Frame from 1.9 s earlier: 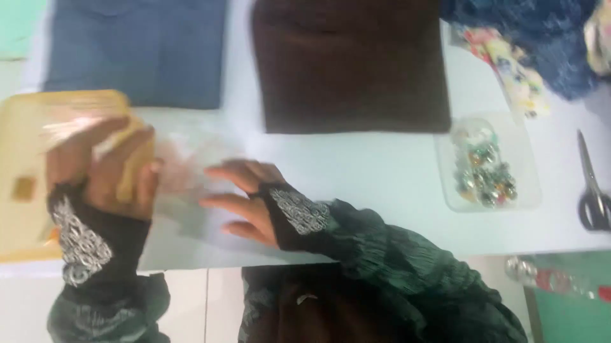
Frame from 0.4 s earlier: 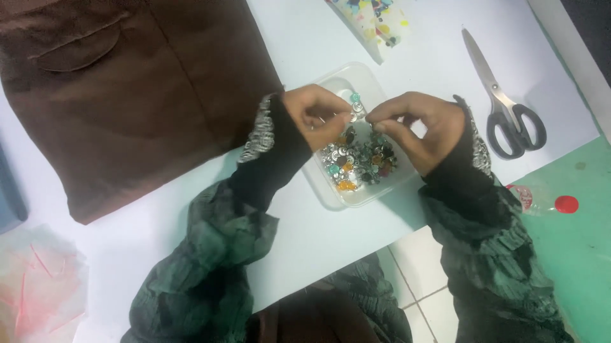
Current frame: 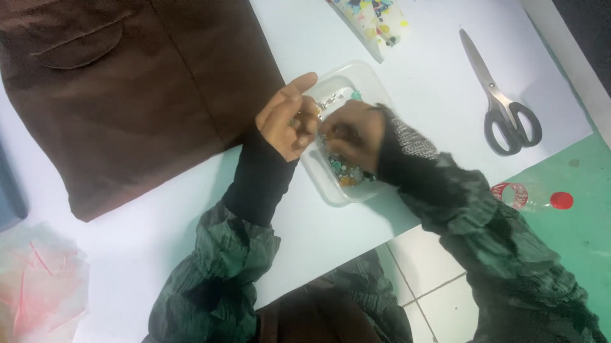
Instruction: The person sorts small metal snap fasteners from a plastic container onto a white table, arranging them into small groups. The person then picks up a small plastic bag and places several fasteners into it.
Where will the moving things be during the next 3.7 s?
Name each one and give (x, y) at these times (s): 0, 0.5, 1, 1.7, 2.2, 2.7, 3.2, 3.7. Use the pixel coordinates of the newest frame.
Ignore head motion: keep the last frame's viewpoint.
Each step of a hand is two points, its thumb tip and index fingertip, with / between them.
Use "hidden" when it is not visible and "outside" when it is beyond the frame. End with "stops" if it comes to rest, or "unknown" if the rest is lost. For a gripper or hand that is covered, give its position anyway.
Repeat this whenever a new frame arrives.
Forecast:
bunch of metal snap fasteners: hidden hidden (321, 127) (334, 129) (344, 131) (328, 122) (313, 113) (306, 118)
left hand: (300, 101)/(310, 80) (305, 108)/(315, 80) (315, 115)/(334, 90) (342, 117)/(365, 101) (334, 114)/(350, 92) (314, 107)/(319, 80) (321, 108)/(326, 80) (296, 102)/(305, 75)
right hand: (328, 141)/(322, 129) (352, 127)/(350, 123) (358, 119)/(355, 122) (362, 147)/(355, 145) (349, 124)/(342, 107) (351, 151)/(345, 151) (356, 127)/(351, 134) (372, 156)/(371, 142)

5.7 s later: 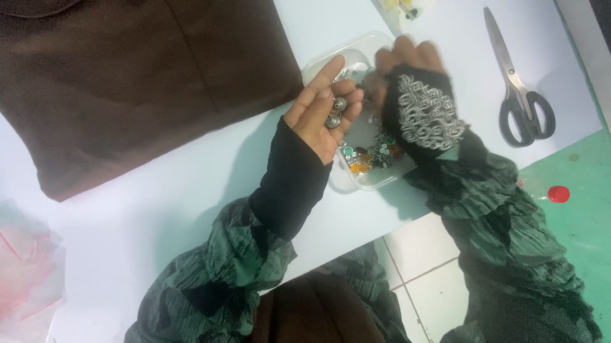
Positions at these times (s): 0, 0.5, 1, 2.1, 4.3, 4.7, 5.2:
bunch of metal snap fasteners: (335, 111) (335, 114) (330, 112) (134, 213) (186, 199) stops
left hand: (329, 95)/(340, 65) (326, 96)/(344, 66) (323, 96)/(334, 65) (135, 227)/(155, 171) (321, 88)/(323, 55) (361, 103)/(377, 100) (362, 106)/(378, 94)
right hand: (437, 108)/(434, 85) (365, 65)/(366, 69) (388, 104)/(382, 93) (204, 189)/(187, 191) (442, 94)/(441, 91) (402, 114)/(386, 119) (361, 149)/(356, 151)

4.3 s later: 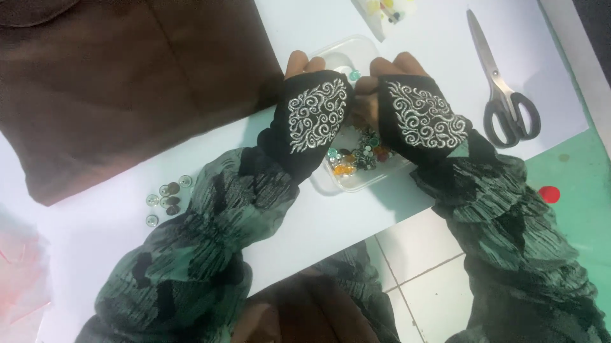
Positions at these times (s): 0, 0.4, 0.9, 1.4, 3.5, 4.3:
left hand: (301, 88)/(305, 56) (339, 103)/(355, 99) (338, 104)/(353, 93) (236, 174)/(242, 168) (354, 197)/(357, 180) (355, 194)/(358, 181)
right hand: (415, 92)/(415, 89) (380, 112)/(363, 117) (346, 148)/(341, 150) (351, 125)/(346, 135) (409, 95)/(415, 93) (392, 100)/(401, 120)

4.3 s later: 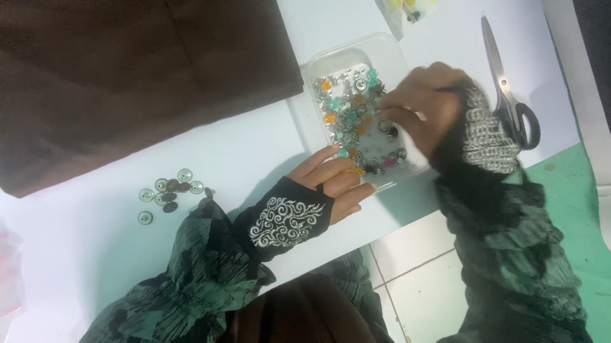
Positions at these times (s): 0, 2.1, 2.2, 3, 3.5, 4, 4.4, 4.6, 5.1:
dark metal snap fastener: hidden hidden (383, 130) (382, 131) (496, 145) (466, 159) (364, 224) (168, 243) (146, 209)
left hand: (363, 199)/(368, 185) (334, 152)/(353, 154) (335, 146)/(325, 159) (317, 170)/(283, 156) (342, 146)/(372, 127) (349, 130)/(383, 109) (215, 174)/(220, 170) (155, 197)/(163, 197) (150, 196)/(154, 196)
right hand: (403, 103)/(409, 125) (407, 121)/(397, 114) (429, 119)/(421, 117) (389, 133)/(390, 127) (493, 146)/(486, 147) (461, 157)/(458, 163) (370, 223)/(363, 213) (171, 248)/(171, 236) (167, 212)/(154, 214)

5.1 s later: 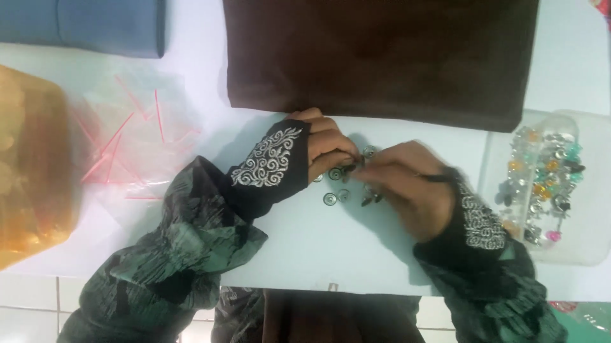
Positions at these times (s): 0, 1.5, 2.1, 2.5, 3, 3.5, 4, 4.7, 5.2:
round metal snap fastener: hidden (367, 168) (412, 162) (365, 156) (369, 160) (362, 151) (355, 142) stops
left hand: (348, 157)/(346, 159) (346, 143)/(361, 140) (347, 143)/(362, 139) (351, 160)/(350, 161) (366, 164)/(360, 162) (357, 150)/(351, 157) (351, 167)/(347, 161) (346, 174)/(329, 162) (343, 156)/(340, 148)
right hand: (367, 181)/(353, 177) (379, 163)/(372, 159) (415, 161)/(411, 159) (368, 164)/(362, 154) (373, 154)/(373, 151) (364, 163)/(369, 157) (370, 212)/(365, 200) (353, 153)/(358, 152) (380, 165)/(376, 160)

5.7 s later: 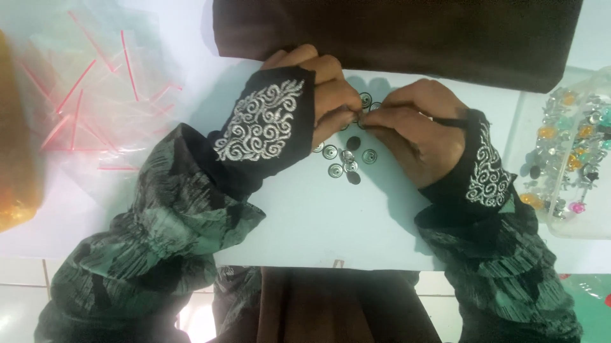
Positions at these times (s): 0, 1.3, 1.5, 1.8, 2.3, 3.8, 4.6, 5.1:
round metal snap fastener: hidden hidden hidden (322, 138) (322, 138) (322, 138) (339, 158) (364, 149)
left hand: (357, 108)/(348, 107) (340, 122)/(327, 126) (338, 128)/(322, 134) (327, 109)/(320, 117) (318, 129)/(311, 124) (352, 110)/(341, 111) (347, 110)/(338, 114) (348, 113)/(336, 115)
right hand: (369, 124)/(367, 115) (353, 138)/(358, 136) (366, 127)/(365, 125) (358, 139)/(357, 130) (373, 114)/(372, 112) (380, 175)/(368, 158) (351, 180)/(333, 158) (365, 204)/(366, 186)

